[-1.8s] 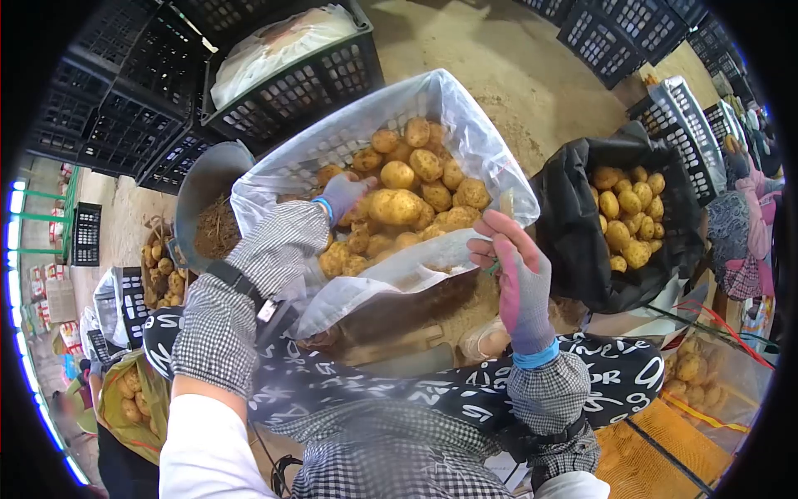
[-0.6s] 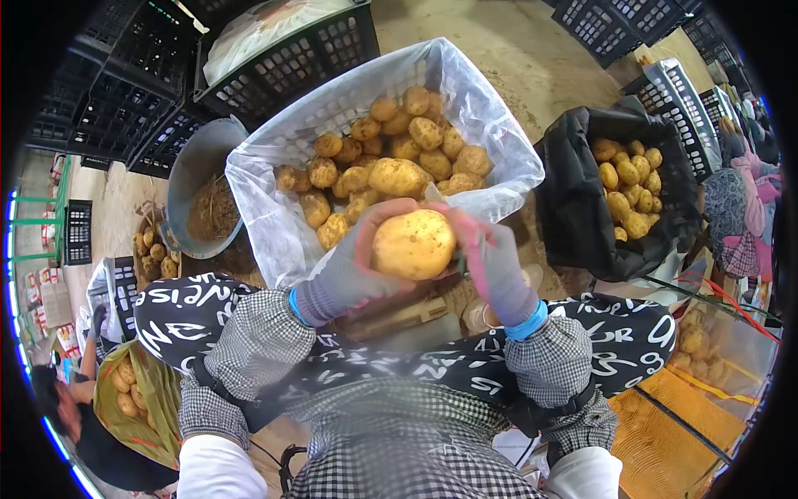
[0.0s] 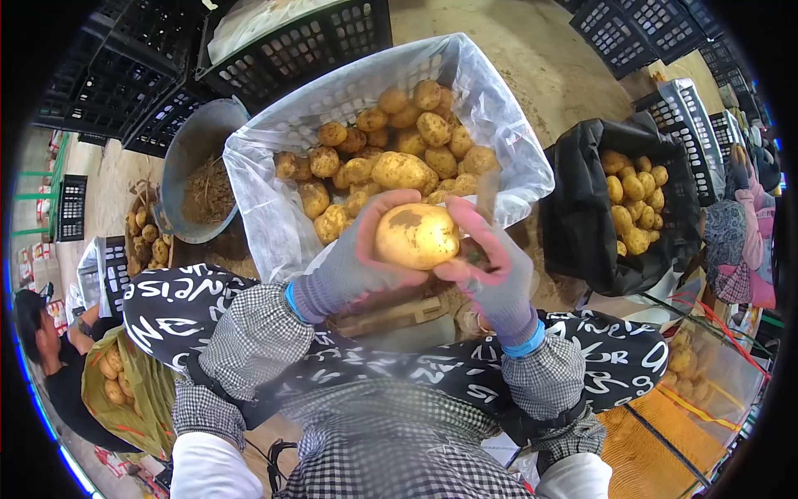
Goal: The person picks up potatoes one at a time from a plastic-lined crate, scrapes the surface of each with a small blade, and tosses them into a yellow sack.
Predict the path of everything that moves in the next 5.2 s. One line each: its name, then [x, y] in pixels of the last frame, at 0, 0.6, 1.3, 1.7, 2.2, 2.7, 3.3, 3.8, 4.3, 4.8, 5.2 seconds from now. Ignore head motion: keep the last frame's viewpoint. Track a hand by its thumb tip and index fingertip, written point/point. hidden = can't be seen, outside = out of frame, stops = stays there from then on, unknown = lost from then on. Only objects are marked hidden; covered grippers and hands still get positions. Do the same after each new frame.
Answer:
small blade with green cord: [486, 197] [464, 191] [410, 223] [478, 189] [479, 192] [600, 226] [486, 179] [451, 265] [443, 192] [442, 199] [475, 190]
smooth oval potato: [416, 237] [418, 240] [399, 231] [402, 223] [449, 233] hidden hidden hidden hidden hidden hidden
mud-speckled oval potato: [434, 128] [434, 128] [434, 128] [434, 128] [434, 128] [434, 123] [452, 214] [413, 236] [402, 242] [411, 246] [423, 227]
left hand: [421, 281]/[417, 195] [423, 278]/[415, 206] [416, 264]/[391, 197] [413, 260]/[395, 190] [398, 216]/[407, 193] [439, 119]/[434, 126] [429, 178]/[454, 199] [392, 210]/[413, 207] [397, 236]/[401, 208] [416, 232]/[408, 225] [410, 211]/[405, 191]
right hand: [441, 267]/[451, 215] [443, 242]/[462, 194] [423, 263]/[417, 219] [474, 225]/[472, 198] [451, 246]/[469, 204] [634, 214]/[620, 187] [477, 223]/[469, 189] [449, 229]/[430, 225] [401, 275]/[415, 211] [399, 274]/[421, 217] [414, 254]/[448, 203]

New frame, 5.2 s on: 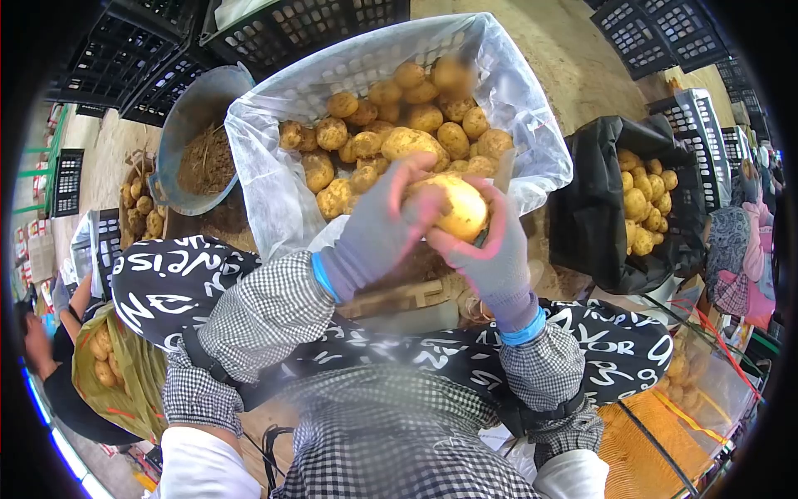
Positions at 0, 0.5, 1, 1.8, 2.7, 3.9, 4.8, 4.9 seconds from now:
small blade with green cord: [504, 172] [486, 175] [473, 170] [494, 161] [397, 216] [450, 167] [487, 169] [488, 170]
mud-speckled oval potato: [449, 207] [434, 213] [434, 212] [420, 204] [414, 193] [422, 224] [429, 219] [423, 222]
left hand: [437, 189]/[428, 167] [397, 170]/[411, 176] [428, 185]/[418, 203] [399, 170]/[427, 199] [391, 171]/[419, 184] [425, 240]/[426, 163] [421, 226]/[425, 174] [412, 210]/[426, 168]
right hand: [434, 236]/[473, 184] [425, 248]/[452, 184] [470, 204]/[453, 181] [480, 200]/[479, 170] [425, 243]/[405, 204] [473, 238]/[434, 183] [434, 267]/[443, 187] [428, 275]/[444, 189]

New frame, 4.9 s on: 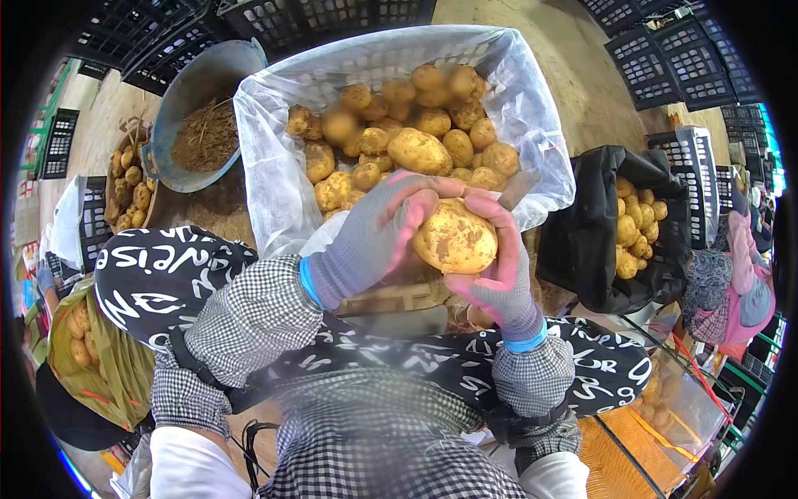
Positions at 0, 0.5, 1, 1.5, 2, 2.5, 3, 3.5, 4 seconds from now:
small blade with green cord: [515, 191] [506, 195] [453, 215] [459, 209] [451, 208] [467, 269] [521, 184] [501, 193] [590, 243]
mud-speckled oval potato: [455, 236] [455, 205] [445, 201] [445, 199] [440, 199] [457, 227] [448, 213] [465, 243] [644, 221]
left hand: [447, 223]/[456, 180] [443, 212]/[447, 166] [426, 194]/[442, 178] [416, 191]/[450, 185] [419, 192]/[440, 186] [464, 260]/[457, 189] [452, 232]/[448, 186] [450, 231]/[465, 209] [391, 176]/[389, 138]
right hand: [446, 286]/[467, 203] [511, 226]/[520, 180] [464, 250]/[464, 207] [470, 242]/[471, 203] [469, 237]/[470, 196] [506, 215]/[451, 204] [475, 233]/[485, 185] [501, 224]/[484, 210] [656, 246]/[635, 217]

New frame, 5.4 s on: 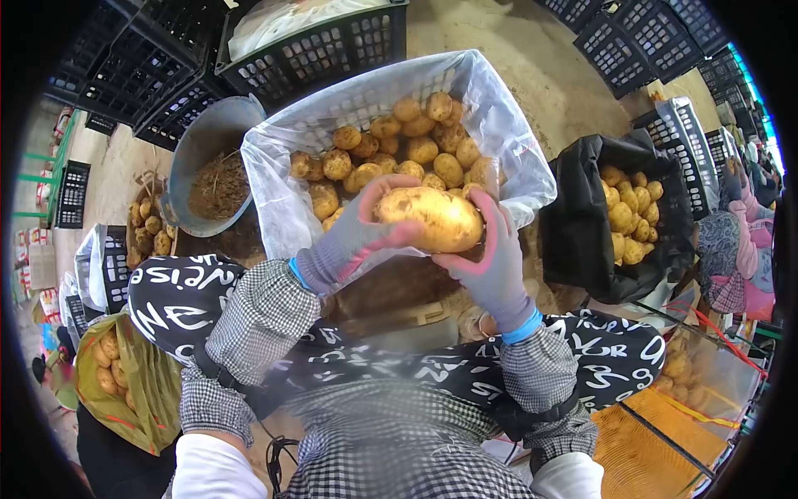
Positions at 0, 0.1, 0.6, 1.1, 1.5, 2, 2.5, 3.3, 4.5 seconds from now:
small blade with green cord: [491, 178] [482, 178] [442, 217] [443, 228] [449, 227] [445, 229] [493, 163] [596, 172] [492, 151]
large long potato: [429, 220] [426, 222] [142, 239] [117, 387] [117, 398] [111, 390] [111, 390] hidden hidden
round potato with reddish marks: hidden hidden hidden hidden hidden hidden hidden [437, 138] [458, 197]
left hand: [416, 227]/[418, 185] [419, 242]/[420, 187] [104, 333]/[88, 276] [124, 398]/[117, 412] [123, 400]/[103, 410] [124, 420]/[122, 422] [120, 385]/[103, 380] [433, 166]/[437, 139] [468, 233]/[457, 156]
right hand: [440, 254]/[472, 196] [445, 254]/[472, 196] [440, 178]/[433, 157] [444, 188]/[436, 172] [457, 202]/[449, 183] [451, 202]/[446, 186] [500, 195]/[489, 173] [590, 204]/[582, 184] [447, 237]/[480, 161]

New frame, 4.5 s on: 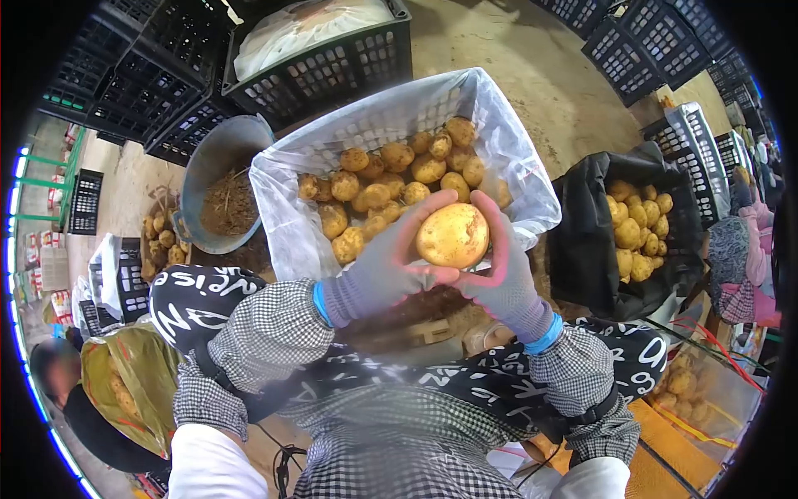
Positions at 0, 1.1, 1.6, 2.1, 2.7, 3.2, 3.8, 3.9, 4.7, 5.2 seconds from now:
small blade with green cord: [489, 187] hidden hidden [448, 225] [467, 235] [439, 257] [438, 265] [437, 268] [480, 224] [468, 229]
oval potato with dirt patches: hidden [441, 163] [450, 259] [438, 283] [431, 267] [426, 265] [432, 264] [433, 264] [452, 260] [451, 268]
left hand: [459, 276]/[453, 196] [449, 169]/[446, 152] [443, 270]/[470, 220] [441, 328]/[436, 238] [433, 306]/[442, 238] [421, 293]/[444, 233] [428, 278]/[442, 231] [423, 274]/[443, 235] [447, 300]/[446, 226] [447, 308]/[447, 249]

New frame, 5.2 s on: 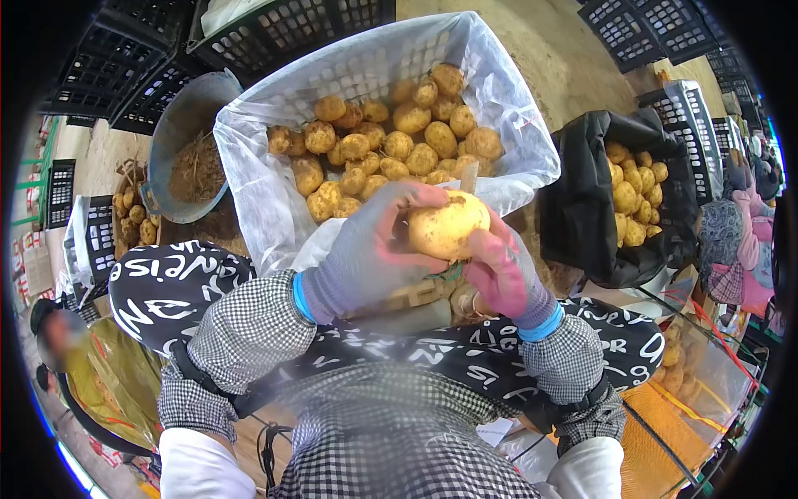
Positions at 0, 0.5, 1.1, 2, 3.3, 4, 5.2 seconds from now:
small blade with green cord: [469, 178] [491, 251] [492, 214] [492, 150] [484, 166] [478, 165] hidden
oval potato with dirt patches: [448, 225] [512, 200] [760, 365] hidden hidden hidden hidden
left hand: [442, 273]/[442, 201] [372, 137]/[384, 130] [425, 133]/[404, 101] [418, 196]/[444, 190] [423, 275]/[418, 163] [425, 236]/[423, 177] [450, 132]/[449, 122]
right hand: [476, 239]/[449, 196] [542, 206]/[506, 181] unknown

